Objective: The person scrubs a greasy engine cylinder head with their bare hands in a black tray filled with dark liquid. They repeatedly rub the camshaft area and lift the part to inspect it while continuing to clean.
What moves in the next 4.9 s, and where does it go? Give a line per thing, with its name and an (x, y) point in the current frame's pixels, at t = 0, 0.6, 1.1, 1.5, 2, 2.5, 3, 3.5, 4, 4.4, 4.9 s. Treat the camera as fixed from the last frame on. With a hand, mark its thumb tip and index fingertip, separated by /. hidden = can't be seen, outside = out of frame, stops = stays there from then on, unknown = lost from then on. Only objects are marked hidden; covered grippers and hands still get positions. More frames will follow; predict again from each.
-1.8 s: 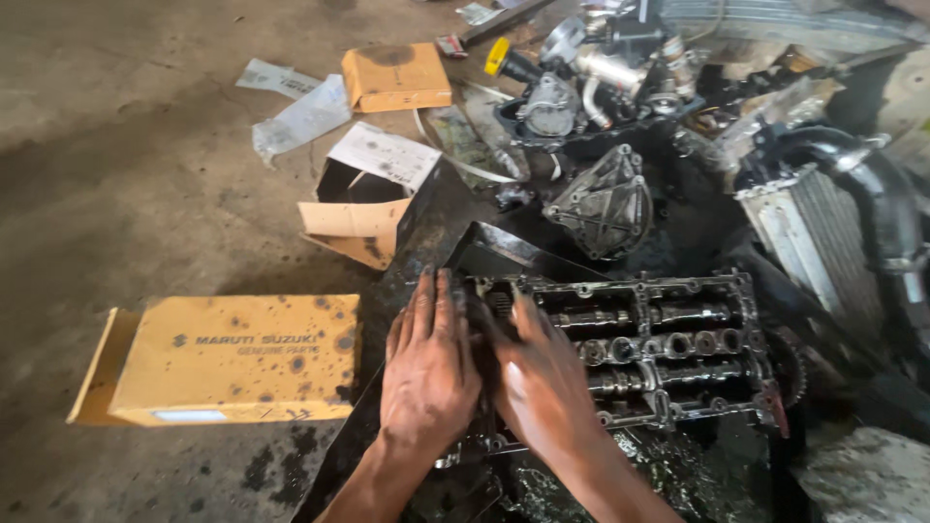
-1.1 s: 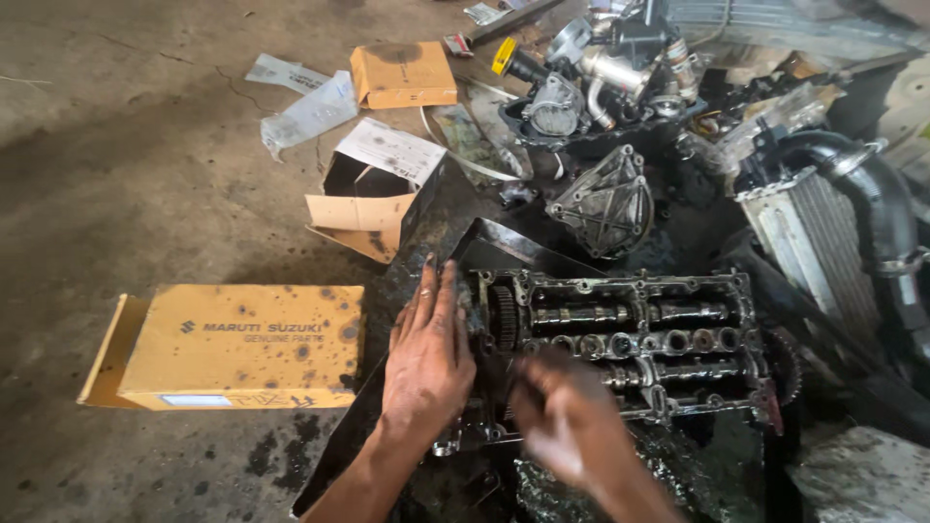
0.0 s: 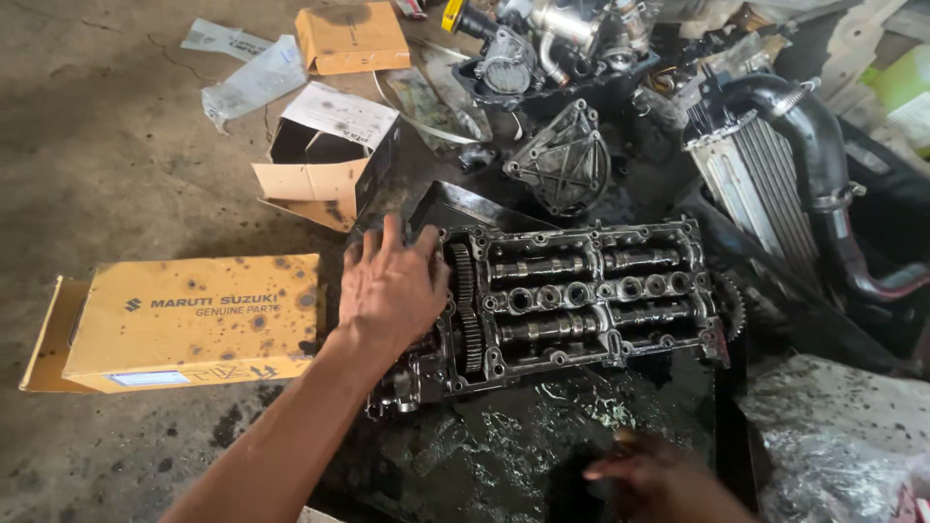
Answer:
black oil-soaked rag: (578, 482) (609, 476) hidden hidden hidden hidden hidden hidden hidden hidden hidden
left hand: (443, 256)/(429, 236) (460, 298)/(449, 265) (408, 284)/(371, 241) (409, 322)/(398, 291) (400, 327)/(392, 305) (409, 344)/(394, 307) (402, 321)/(399, 320) (397, 308)/(394, 302) (390, 321)/(388, 304) (404, 329)/(401, 289) (400, 328)/(396, 283)
right hand: (604, 477)/(585, 453) (472, 483)/(475, 459) (567, 434)/(580, 419) (544, 392)/(539, 375) (426, 312)/(415, 284) (438, 297)/(415, 259) (449, 298)/(421, 263) (477, 355)/(453, 303) (467, 413)/(460, 344) (475, 409)/(481, 331) (447, 382)/(450, 329)

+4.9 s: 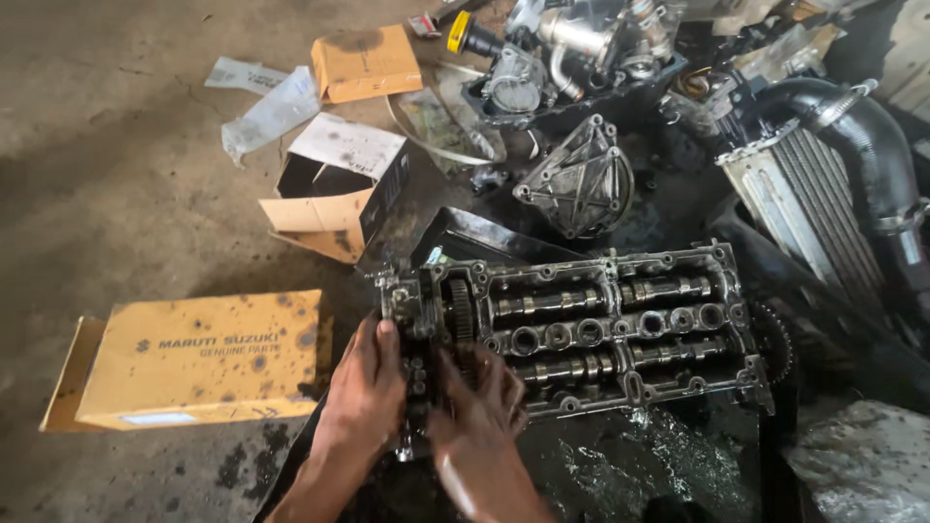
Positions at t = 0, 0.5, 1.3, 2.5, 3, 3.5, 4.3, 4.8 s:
left hand: (387, 366)/(380, 322) (397, 357)/(384, 325) (370, 323)/(371, 322) (367, 368)/(380, 346) (368, 368)/(384, 351) (363, 375)/(383, 346) (379, 365)/(387, 349) (375, 384)/(384, 356)
right hand: (433, 425)/(440, 366) (441, 408)/(435, 365) (434, 459)/(446, 403) (398, 486)/(385, 433) (423, 517)/(380, 441) (421, 491)/(384, 435) (448, 462)/(426, 420) (384, 419)/(381, 358)

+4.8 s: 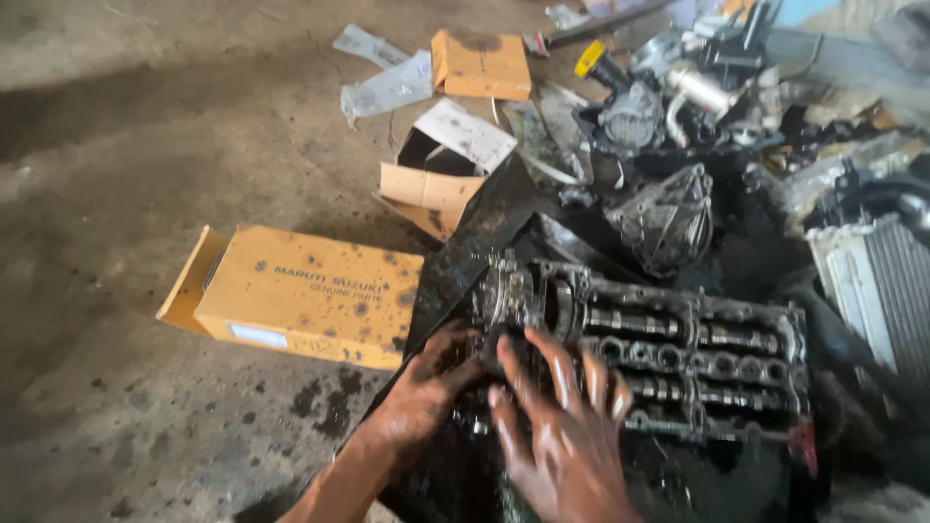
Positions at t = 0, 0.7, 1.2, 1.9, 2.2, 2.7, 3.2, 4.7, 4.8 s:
left hand: (486, 359)/(483, 337) (457, 342)/(486, 335) (478, 333)/(493, 341) (509, 282)/(495, 281) (509, 283)/(494, 277) (507, 286)/(493, 279) (507, 284)/(496, 278) (483, 310)/(480, 287) (485, 306)/(478, 281)
right hand: (501, 390)/(506, 336) (476, 388)/(496, 338) (512, 445)/(520, 397) (567, 352)/(535, 294) (568, 366)/(532, 296) (573, 356)/(536, 291) (591, 337)/(537, 288) (580, 342)/(525, 275) (581, 353)/(527, 278)

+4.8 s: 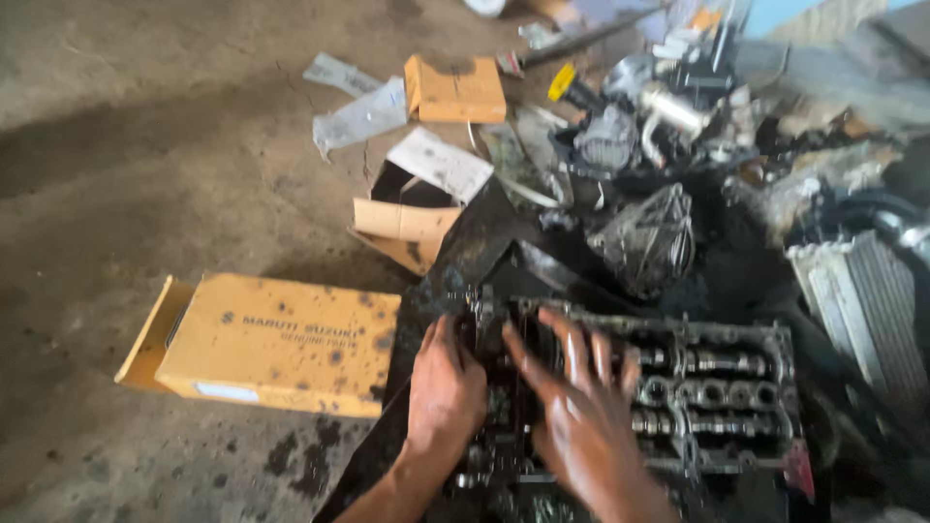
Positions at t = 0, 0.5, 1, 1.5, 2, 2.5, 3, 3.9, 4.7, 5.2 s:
black oil-soaked rag: hidden hidden hidden hidden hidden outside outside (618, 506) (521, 369) (569, 415)
left hand: (462, 346)/(455, 318) (460, 345)/(448, 317) (463, 357)/(449, 323) (452, 354)/(451, 331) (478, 398)/(434, 351) (507, 437)/(494, 370) (506, 441)/(490, 374) (496, 390)/(455, 316) (497, 357)/(449, 302) (497, 322)/(454, 304)
right hand: (563, 391)/(504, 317) (551, 388)/(500, 323) (562, 409)/(499, 351) (531, 391)/(504, 352) outside/(584, 504) outside outside/(623, 492) (627, 513)/(616, 486) (494, 279)/(499, 282) (555, 377)/(569, 357)

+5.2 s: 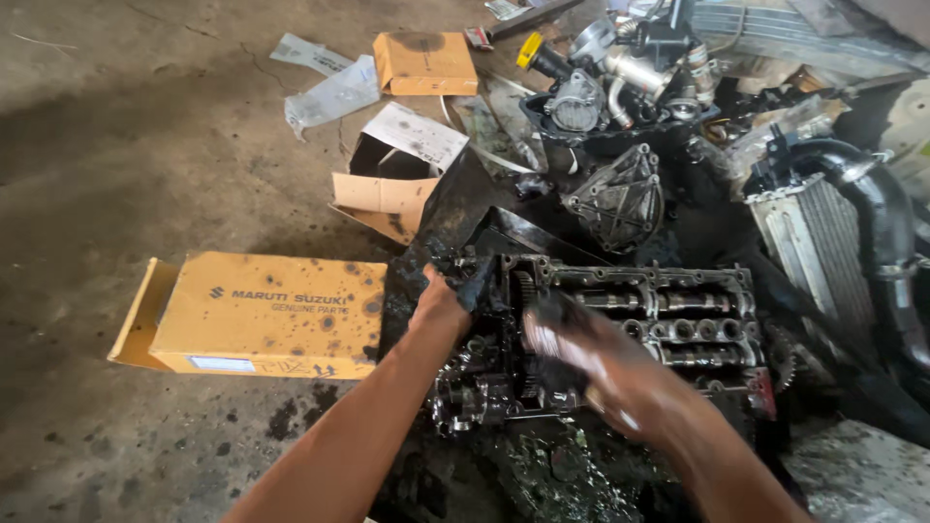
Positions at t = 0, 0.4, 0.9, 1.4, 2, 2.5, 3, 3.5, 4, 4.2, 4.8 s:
black oil-soaked rag: (559, 353) (602, 416) (577, 422) (584, 401) (508, 351) (491, 377) (481, 356) (484, 395) (458, 420) (470, 421) (501, 377)
left hand: (486, 281)/(443, 270) (487, 296)/(466, 281) (498, 281)/(489, 271) (471, 324)/(488, 317) (451, 323)/(480, 322) (468, 332)/(480, 337) (448, 390)/(468, 389) (451, 385)/(472, 386) (437, 412)/(461, 415) (438, 418)/(461, 422) (421, 443)/(448, 451)
right hand: (545, 316)/(556, 304) (569, 412)/(571, 390) (568, 416)/(570, 410) (597, 379)/(593, 373) (499, 304)/(543, 284) (484, 310)/(551, 299) (482, 383)/(490, 344) (513, 445)/(501, 379) (486, 454)/(488, 396) (490, 423)/(485, 370) (524, 376)/(516, 358)

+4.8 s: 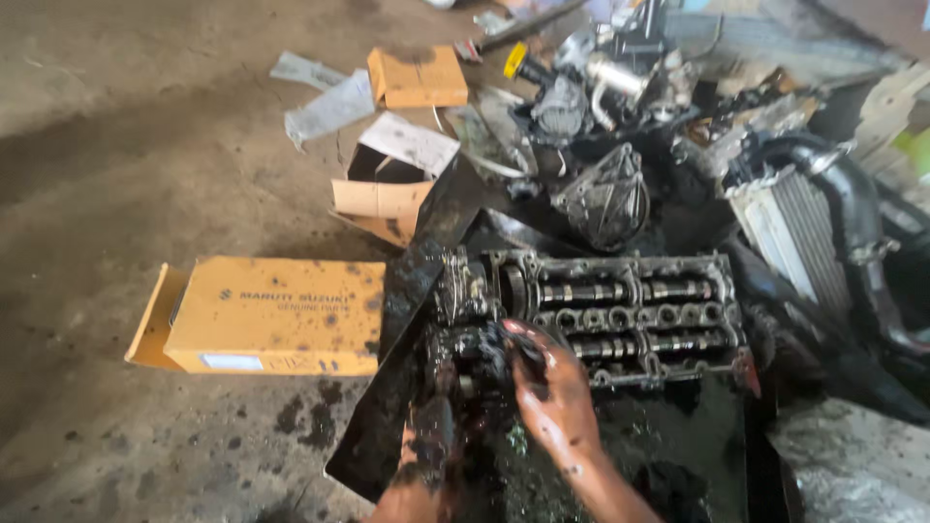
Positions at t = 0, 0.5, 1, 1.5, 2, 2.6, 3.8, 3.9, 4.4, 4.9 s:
greasy engine cylinder head with camshafts: (590, 323) (590, 323) (587, 320) (611, 308) (633, 354) (654, 398) (593, 330) (598, 339) (595, 299) (583, 306)
black oil-soaked rag: (498, 356) (529, 446) (559, 460) stops
left hand: (428, 426)/(454, 435) (442, 378)/(469, 388) (445, 316)/(451, 314) (457, 311)/(470, 301) (515, 373)/(493, 370) (511, 385)/(499, 378) (439, 353)/(428, 337) (425, 339)/(405, 315) (516, 364)/(495, 290) (495, 362)/(468, 291)
right hand: (522, 362)/(515, 346) (561, 424)/(543, 439) (618, 376)/(616, 393) (605, 362)/(595, 363) (648, 418)/(641, 409) (688, 387)/(661, 407) (562, 308)/(601, 341) (563, 309)/(586, 333) (526, 267)/(550, 292) (608, 437)/(613, 399)

